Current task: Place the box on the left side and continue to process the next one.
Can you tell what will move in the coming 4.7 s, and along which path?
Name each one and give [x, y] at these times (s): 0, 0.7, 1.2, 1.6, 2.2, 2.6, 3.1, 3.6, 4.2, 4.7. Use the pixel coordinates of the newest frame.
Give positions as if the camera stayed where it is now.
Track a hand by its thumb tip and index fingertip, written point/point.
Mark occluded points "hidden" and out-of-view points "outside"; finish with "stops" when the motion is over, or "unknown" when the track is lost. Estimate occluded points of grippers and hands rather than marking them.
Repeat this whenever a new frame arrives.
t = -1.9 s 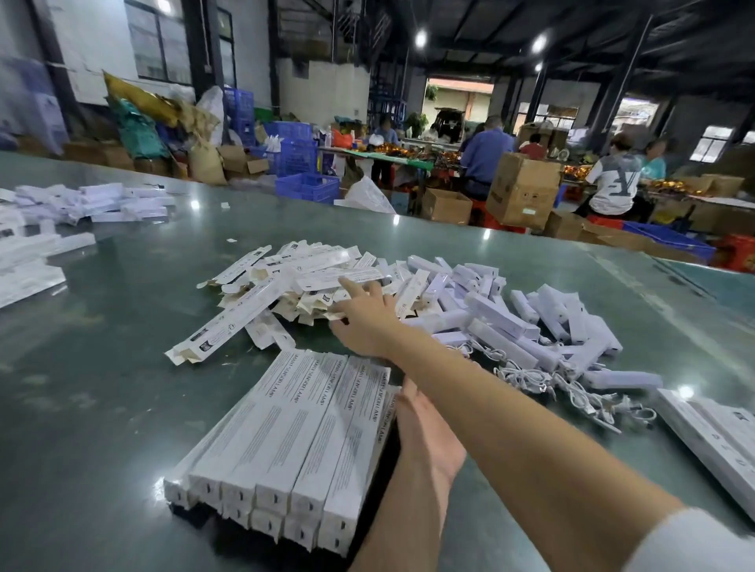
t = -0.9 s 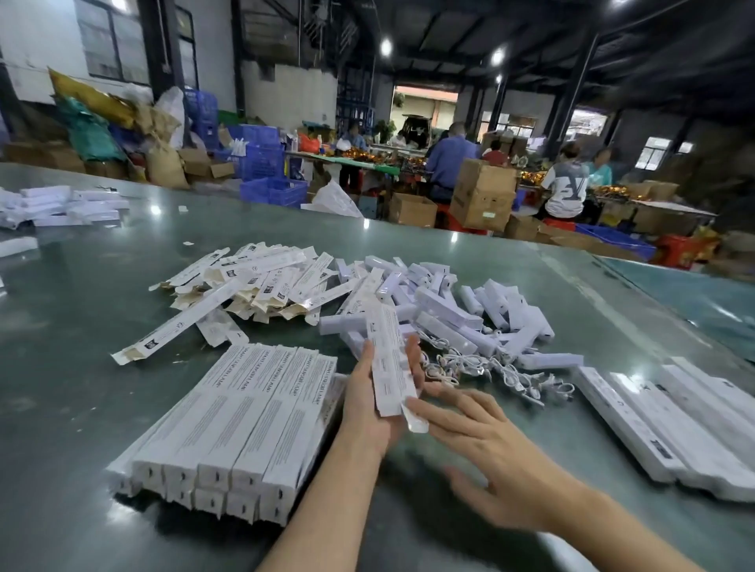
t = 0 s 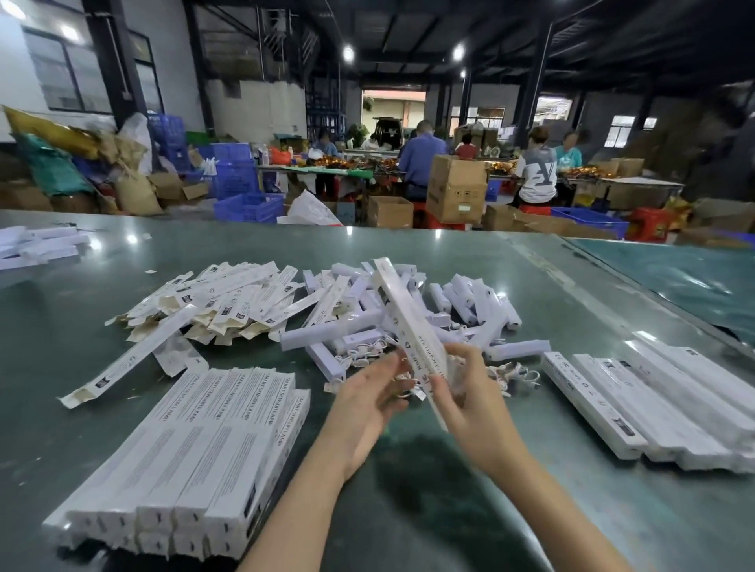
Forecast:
long white printed carton: [412, 330] [375, 349] [370, 347] [374, 348] [375, 345] [420, 366] [414, 360] [340, 342] [335, 349] [352, 346]
white bar lamp: [406, 308] [406, 308] [406, 308] [406, 308] [406, 308] [406, 308] [406, 308] [402, 305] [449, 349] [454, 381]
left hand: [398, 355]/[414, 353] [397, 365]/[413, 364] [393, 365]/[400, 356] [395, 365]/[403, 356] [399, 368]/[407, 358] [381, 373]/[392, 335] [417, 360]/[434, 391] [356, 348]/[366, 361] [356, 348]/[342, 350] [379, 355]/[370, 349]
right hand: [426, 376]/[436, 354] [428, 391]/[435, 393] [424, 389]/[427, 374] [422, 389]/[417, 381] [427, 397]/[417, 384] [417, 394]/[442, 330] [416, 406]/[417, 357] [407, 322]/[403, 315] [479, 324]/[474, 343] [481, 364]/[478, 366]

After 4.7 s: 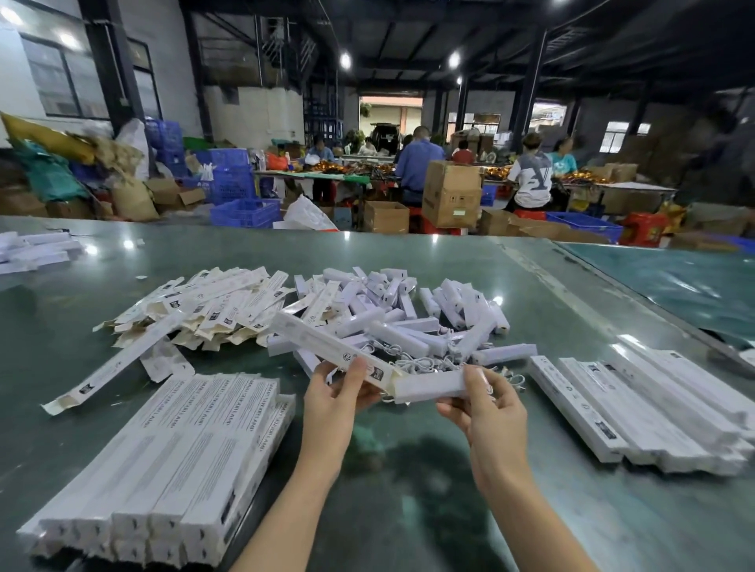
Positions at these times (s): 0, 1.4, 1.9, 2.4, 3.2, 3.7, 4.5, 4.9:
long white printed carton: [336, 351] [367, 357] [359, 357] [313, 356] [318, 355] [326, 356] [358, 359] [343, 359]
coiled white cable: hidden hidden hidden hidden [448, 379] [430, 387] [415, 396] [407, 398]
left hand: [362, 359]/[355, 354] [393, 373]/[396, 362] [388, 368]/[388, 357] [340, 355]/[331, 351] [348, 353]/[337, 348] [349, 354]/[348, 348] [366, 354]/[392, 354] [354, 354]/[377, 355]
right hand: [464, 368]/[461, 371] [407, 392]/[382, 409] [408, 388]/[390, 391] [387, 410]/[387, 389] [422, 415]/[408, 391] [424, 383]/[419, 392] [420, 398]/[418, 392] [419, 385]/[412, 389]

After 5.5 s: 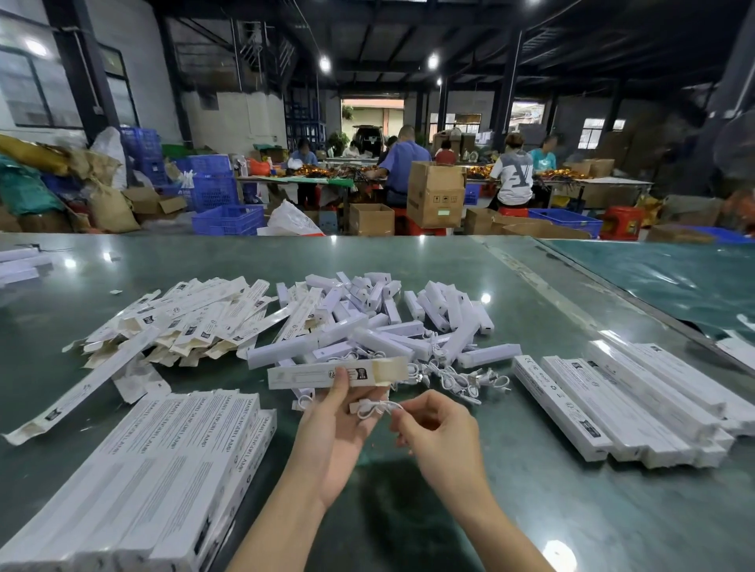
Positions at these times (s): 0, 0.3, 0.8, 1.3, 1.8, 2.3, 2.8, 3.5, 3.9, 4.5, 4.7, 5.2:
long white printed carton: [336, 374] [340, 378] [300, 358] [321, 365] [326, 366] [344, 373] [340, 380] stops
coiled white cable: [374, 408] [376, 410] [385, 377] [373, 383] [389, 386] hidden hidden hidden hidden hidden hidden hidden
left hand: [345, 370]/[368, 370] [355, 375]/[369, 374] [288, 354]/[314, 358] [324, 361]/[343, 364] [341, 369]/[354, 364] [368, 382]/[377, 376] [370, 383]/[385, 380] [366, 381]/[388, 381] [368, 381]/[393, 381] [372, 387]/[384, 380] [370, 386]/[381, 378] [368, 388]/[377, 378]
right hand: [393, 411]/[396, 421] [399, 415]/[402, 425] [400, 383]/[400, 383] [394, 397]/[395, 391] [402, 401]/[406, 405] [411, 399]/[416, 403] [409, 397]/[420, 417] [396, 408]/[403, 391] [401, 398]/[402, 389] [405, 394]/[406, 379] [399, 390]/[398, 376] [402, 392]/[400, 372]

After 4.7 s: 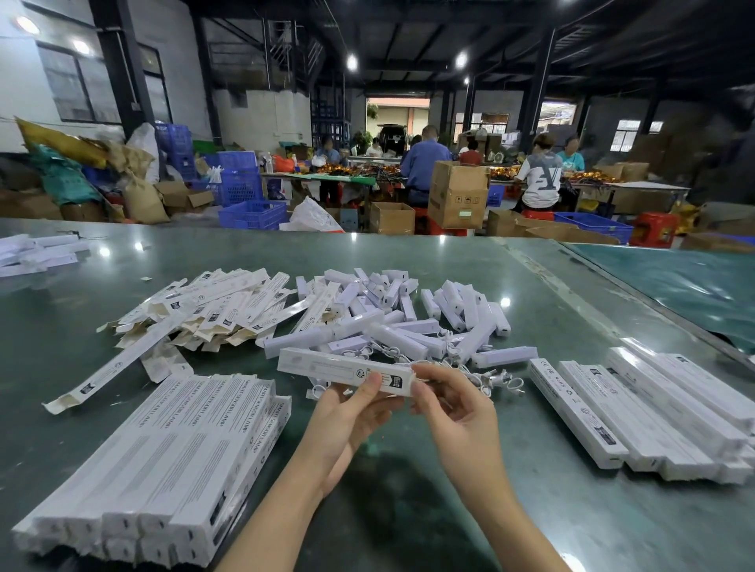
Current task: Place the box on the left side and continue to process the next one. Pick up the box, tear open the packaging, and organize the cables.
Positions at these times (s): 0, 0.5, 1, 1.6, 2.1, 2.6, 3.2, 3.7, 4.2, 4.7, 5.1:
long white printed carton: [347, 372] [350, 371] [351, 369] [338, 380] [375, 397] hidden hidden [239, 455] stops
long white printed carton: [319, 307] [319, 307] [319, 307] [319, 307] [319, 307] [319, 307] [319, 307] [319, 307] [332, 321] [351, 341] [371, 362]
left hand: [382, 379]/[394, 372] [380, 380]/[389, 371] [381, 384]/[384, 370] [333, 354]/[366, 360] [369, 373]/[398, 377] unknown
right hand: [411, 384]/[410, 370] [414, 386]/[412, 367] [407, 393]/[410, 376] [373, 430]/[374, 416] [367, 426]/[375, 384] unknown

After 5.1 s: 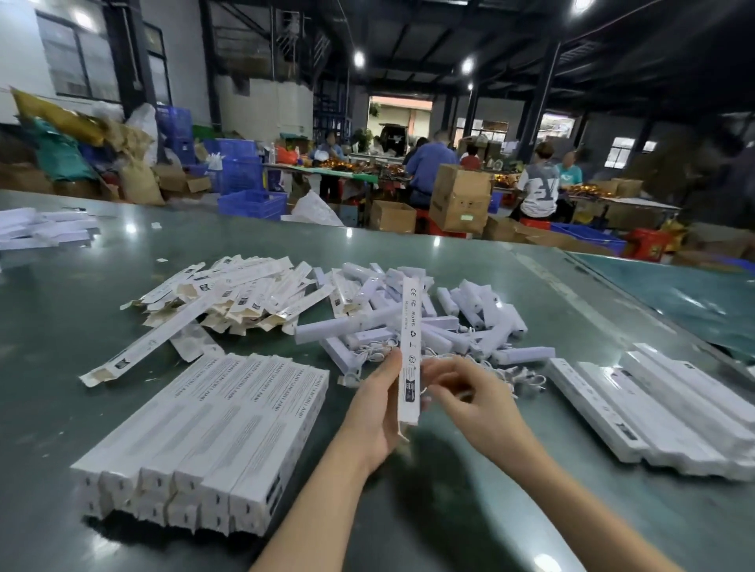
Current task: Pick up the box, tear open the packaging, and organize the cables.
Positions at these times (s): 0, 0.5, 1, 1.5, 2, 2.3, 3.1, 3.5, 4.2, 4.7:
long white printed carton: [409, 351] [438, 364] [398, 336] [394, 340] [381, 341] [383, 340] [387, 338] [394, 322] [405, 354] [361, 341]
left hand: [406, 350]/[426, 349] [436, 381]/[433, 352] [422, 361]/[431, 374] [402, 352]/[417, 362] [403, 357]/[416, 361] [400, 356]/[419, 363] [403, 358]/[418, 364] [412, 360]/[409, 351] [400, 348]/[409, 363] [371, 340]/[366, 349]
right hand: [432, 390]/[424, 378] [476, 353]/[453, 331] [420, 383]/[432, 363] [434, 382]/[445, 383] [437, 383]/[440, 380] [434, 375]/[436, 363] [430, 387]/[427, 379] [427, 384]/[441, 355] [407, 409]/[416, 361] [438, 327]/[443, 317]

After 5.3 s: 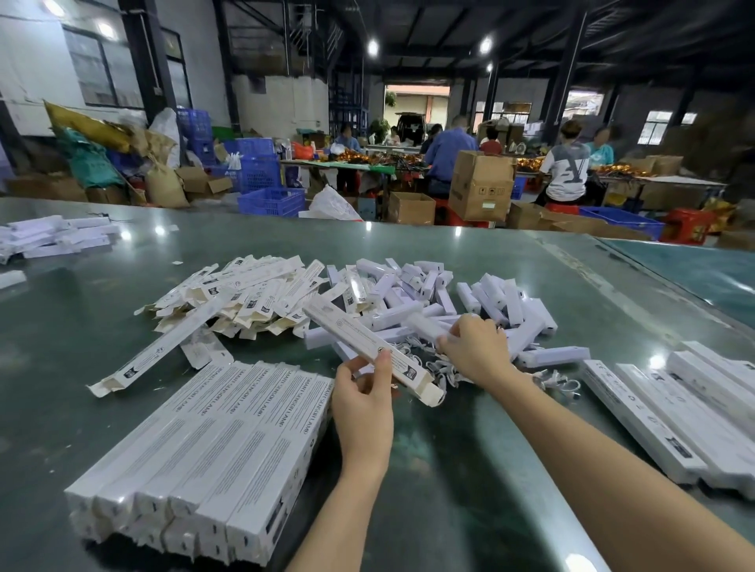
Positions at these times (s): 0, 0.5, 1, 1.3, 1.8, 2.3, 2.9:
long white printed carton: [372, 349] [366, 348] [376, 348] [382, 348] [375, 348] [386, 351] [400, 353]
white bar lamp: [434, 331] [499, 379] [501, 378] [501, 374] [492, 380] [479, 360] hidden
left hand: [385, 349]/[379, 356] [385, 347]/[377, 355] [395, 349]/[386, 354] [397, 352]/[396, 357] [402, 353]/[400, 356] [409, 355]/[418, 353] [424, 357]/[430, 358]
right hand: [447, 337]/[456, 344] [521, 370]/[509, 387] [513, 363]/[504, 367] [513, 363]/[502, 368] [494, 374]/[488, 377] [487, 370]/[499, 361] [473, 377]/[460, 373]

